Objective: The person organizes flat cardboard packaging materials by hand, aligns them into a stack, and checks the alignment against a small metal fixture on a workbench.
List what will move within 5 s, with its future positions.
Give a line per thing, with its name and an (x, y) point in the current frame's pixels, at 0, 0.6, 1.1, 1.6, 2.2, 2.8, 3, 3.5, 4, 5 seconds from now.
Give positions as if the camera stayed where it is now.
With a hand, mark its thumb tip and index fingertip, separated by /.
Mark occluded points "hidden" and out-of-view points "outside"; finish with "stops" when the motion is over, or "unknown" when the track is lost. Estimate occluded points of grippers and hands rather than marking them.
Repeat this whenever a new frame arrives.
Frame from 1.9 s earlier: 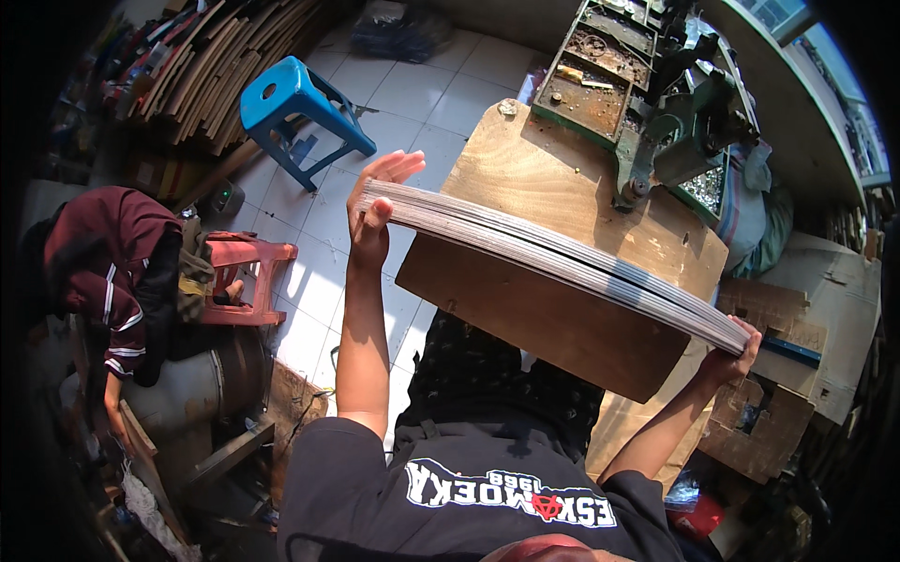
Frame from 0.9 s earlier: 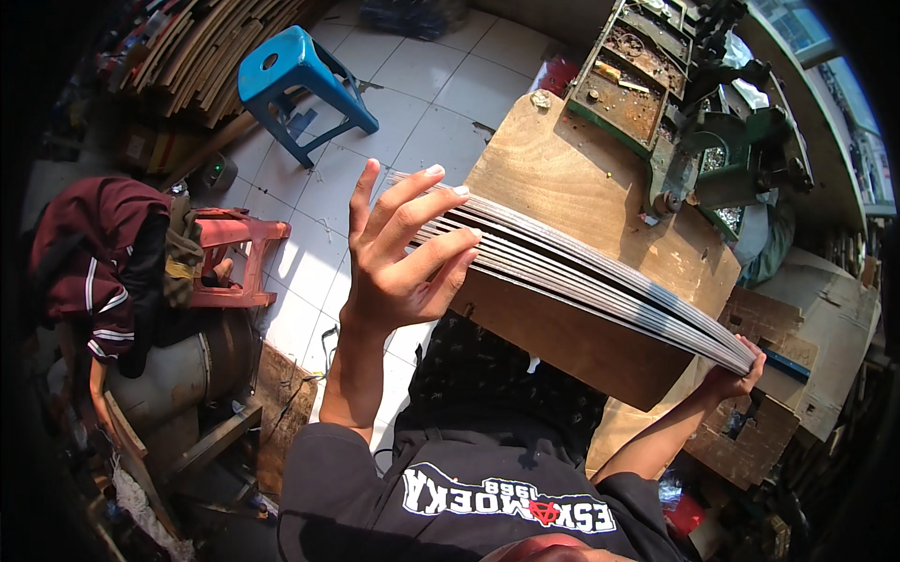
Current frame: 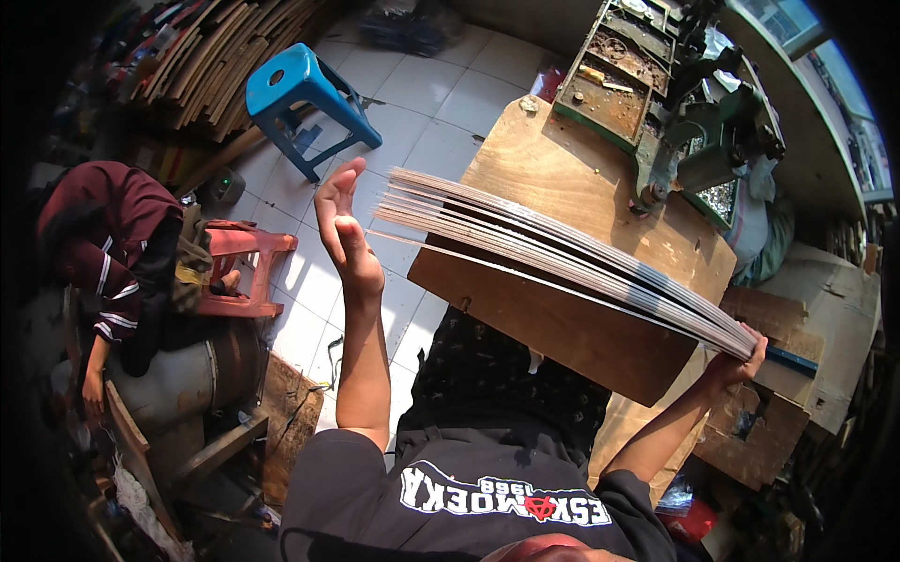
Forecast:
stack of red printed cardboard strips: (574, 257) (588, 255) (599, 270) (609, 288) (603, 290) (605, 289) (603, 287) (599, 281) (599, 277) (582, 250)
left hand: (346, 223)/(359, 178) (385, 176)/(415, 171) (385, 166)/(412, 169) (371, 175)/(407, 178) (358, 176)/(399, 176) (359, 176)/(397, 174) (360, 177)/(398, 175) (369, 175)/(407, 178) (381, 173)/(416, 174) outside
right hand: (764, 344)/(752, 330) (767, 350)/(748, 330) (754, 360)/(739, 348) (747, 374)/(733, 356) (746, 373)/(730, 355) (746, 374)/(728, 354) (746, 373)/(730, 354) (747, 372)/(730, 353) (746, 367)/(733, 351) (749, 361)/(737, 349)

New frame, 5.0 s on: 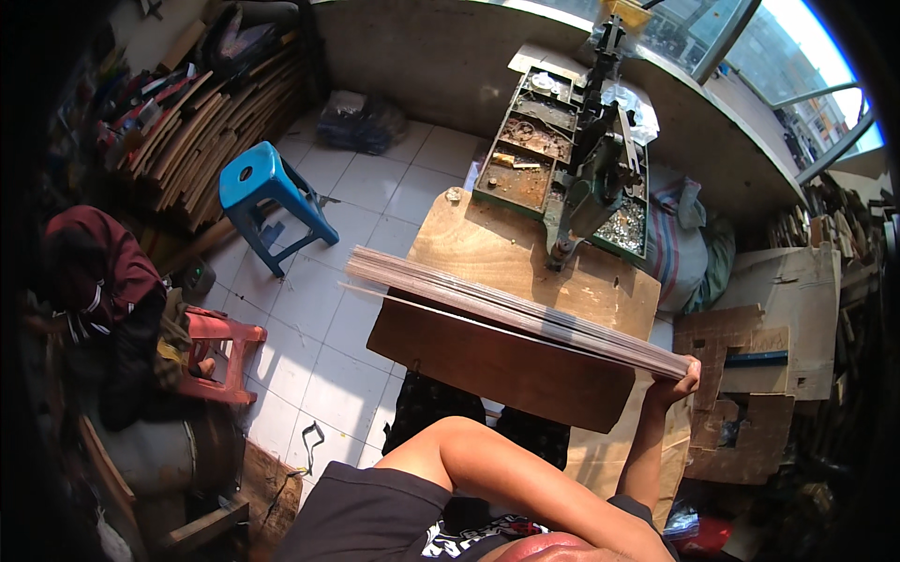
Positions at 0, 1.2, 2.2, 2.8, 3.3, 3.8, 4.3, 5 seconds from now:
stack of red printed cardboard strips: (517, 312) (525, 324) (529, 321) (529, 329) (528, 327) (531, 315) (513, 396) (486, 428)
left hand: outside (297, 271)/(348, 230) (342, 251)/(369, 225) (317, 255)/(361, 259) (321, 250)/(359, 257) (328, 238)/(364, 248) (323, 300)/(325, 320) (331, 358)/(334, 354)
right hand: (696, 366)/(682, 360) (698, 373)/(681, 360) (708, 371)/(689, 343) (711, 378)/(680, 366) (712, 377)/(680, 362) (709, 380)/(682, 355) (702, 404)/(669, 416) (640, 421)/(619, 424)

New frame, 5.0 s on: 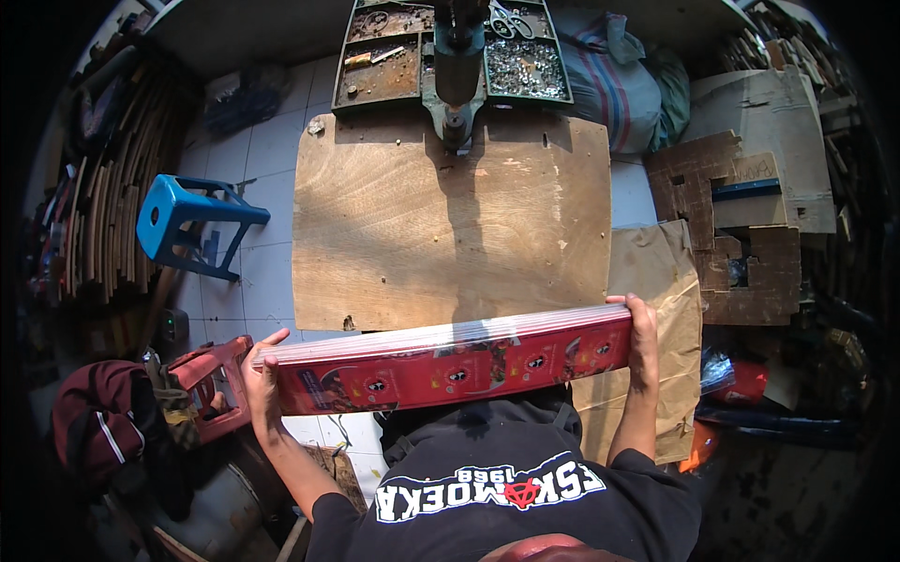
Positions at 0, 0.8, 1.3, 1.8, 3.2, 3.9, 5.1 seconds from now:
stack of red printed cardboard strips: (453, 361) (456, 353) (452, 361) (435, 228) (422, 316) (445, 271) (445, 275)
left hand: (272, 358)/(282, 346) (289, 366)/(286, 349) (280, 360)/(276, 354) (263, 202)/(271, 214) (256, 281)/(271, 298) (280, 233)/(291, 253) (256, 230)/(231, 221)
right hand: (633, 294)/(611, 301) (638, 282)/(617, 288) (650, 272)/(626, 303) (670, 169)/(631, 196) (641, 235)/(608, 267) (645, 202)/(616, 233) (644, 207)/(636, 213)

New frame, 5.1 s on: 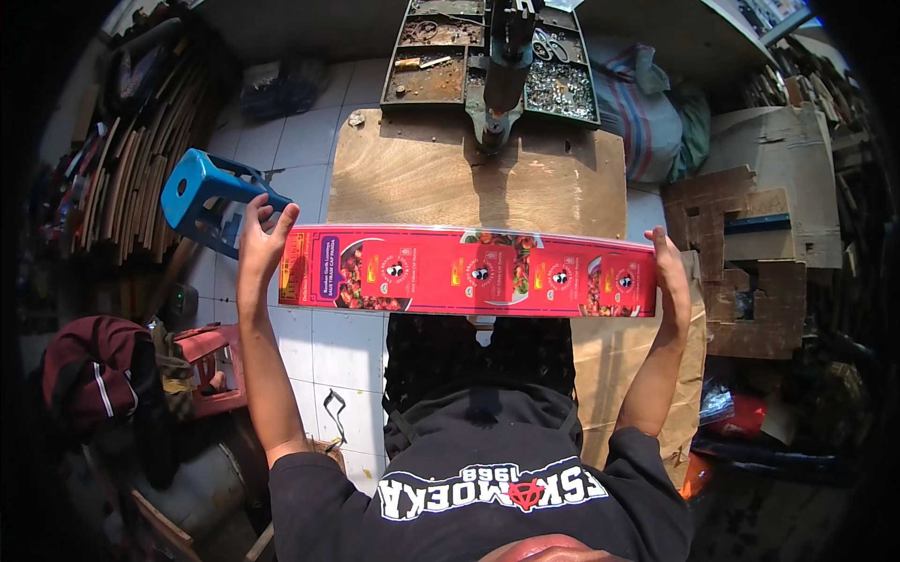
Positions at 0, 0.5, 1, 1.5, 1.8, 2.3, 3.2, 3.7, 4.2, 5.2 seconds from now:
left hand: (292, 205)/(265, 196) (448, 121)/(436, 119) (446, 127)/(441, 127) (451, 127)/(445, 127) (455, 131)/(448, 132) (454, 136)/(447, 138) (450, 135)/(444, 135) (450, 135)/(444, 135) (446, 122)/(439, 122) (283, 270)/(278, 263)
right hand: (658, 226)/(649, 234) (569, 144)/(574, 132) (550, 102)/(566, 93) (565, 84)/(565, 83) (551, 84)/(549, 87) (501, 125)/(500, 125) (559, 105)/(571, 99) (557, 94)/(565, 90) (646, 121)/(635, 112) (663, 273)/(665, 274)

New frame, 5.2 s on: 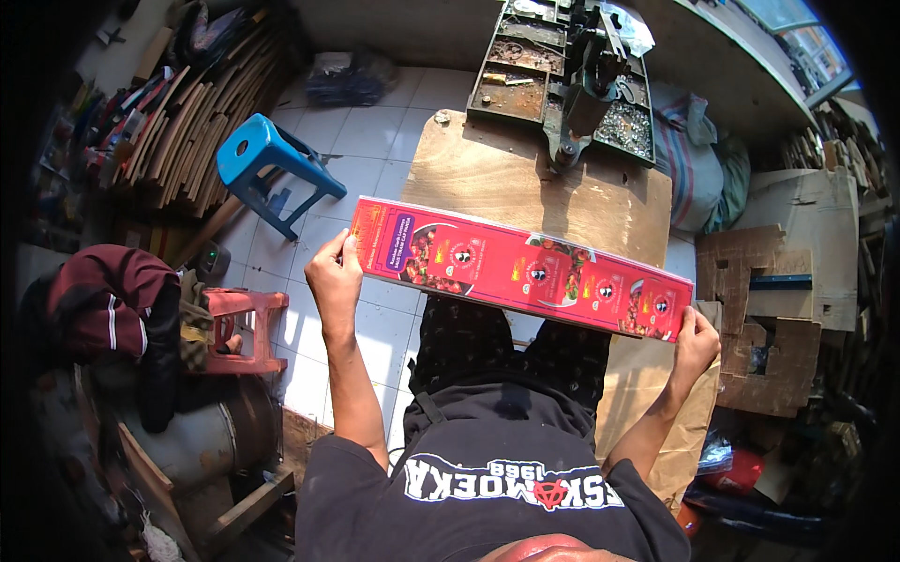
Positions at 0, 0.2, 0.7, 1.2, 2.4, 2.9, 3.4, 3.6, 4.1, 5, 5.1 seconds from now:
red cardboard strip with grey back: (517, 266) (522, 264) (526, 264) (530, 262) (597, 291) (601, 268) (598, 264) (597, 265) (598, 267) (576, 284) (559, 291)
left hand: (349, 238)/(344, 231) (348, 238)/(343, 229) (341, 237)/(338, 227) (345, 210)/(354, 195) (549, 189)/(551, 178) (546, 187)/(549, 179) (549, 186)/(550, 178) (548, 185)/(550, 177) (545, 176)/(553, 188) (502, 192)/(514, 204) (488, 200)/(501, 211)
right hand: (692, 307)/(693, 309) (698, 308)/(697, 308) (709, 307)/(706, 306) (724, 313)/(715, 315) (640, 343)/(639, 369) (655, 315)/(657, 343) (655, 314)/(661, 343) (655, 314)/(661, 344) (655, 314)/(659, 344) (665, 276)/(652, 265) (646, 233)/(632, 222)

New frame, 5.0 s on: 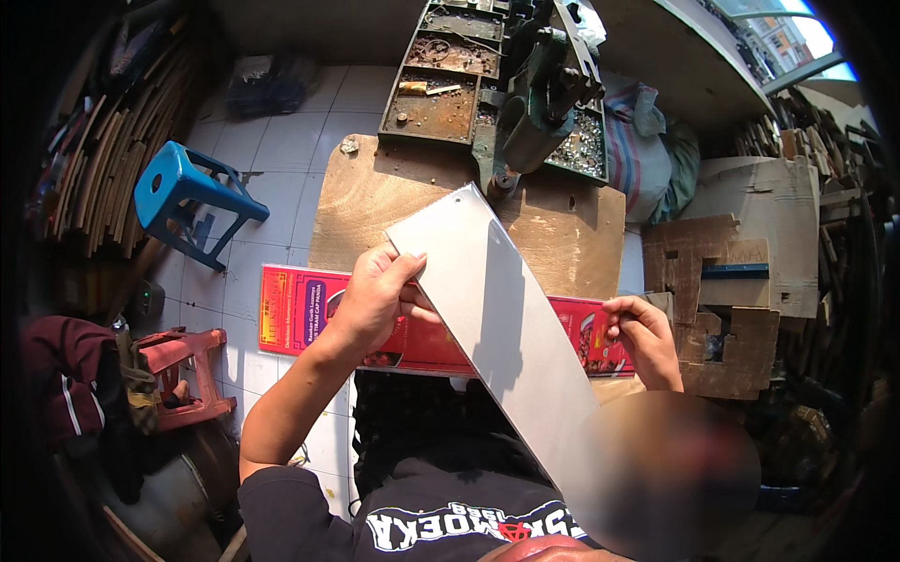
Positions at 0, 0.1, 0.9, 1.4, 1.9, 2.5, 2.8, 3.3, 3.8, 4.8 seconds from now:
red cardboard strip with grey back: (517, 351) (498, 359) (496, 350) (497, 349) (543, 328) (552, 306) stops
left hand: (422, 249)/(439, 257) (406, 260)/(423, 267) (404, 266)/(419, 272) (404, 266)/(418, 272) (474, 225)/(483, 241) (498, 220)/(500, 212) stops
right hand: (620, 317)/(606, 305) (598, 272)/(582, 260) (510, 178)/(503, 176) (521, 183)/(517, 164) (575, 353)/(585, 306) (582, 332)/(595, 287) stops

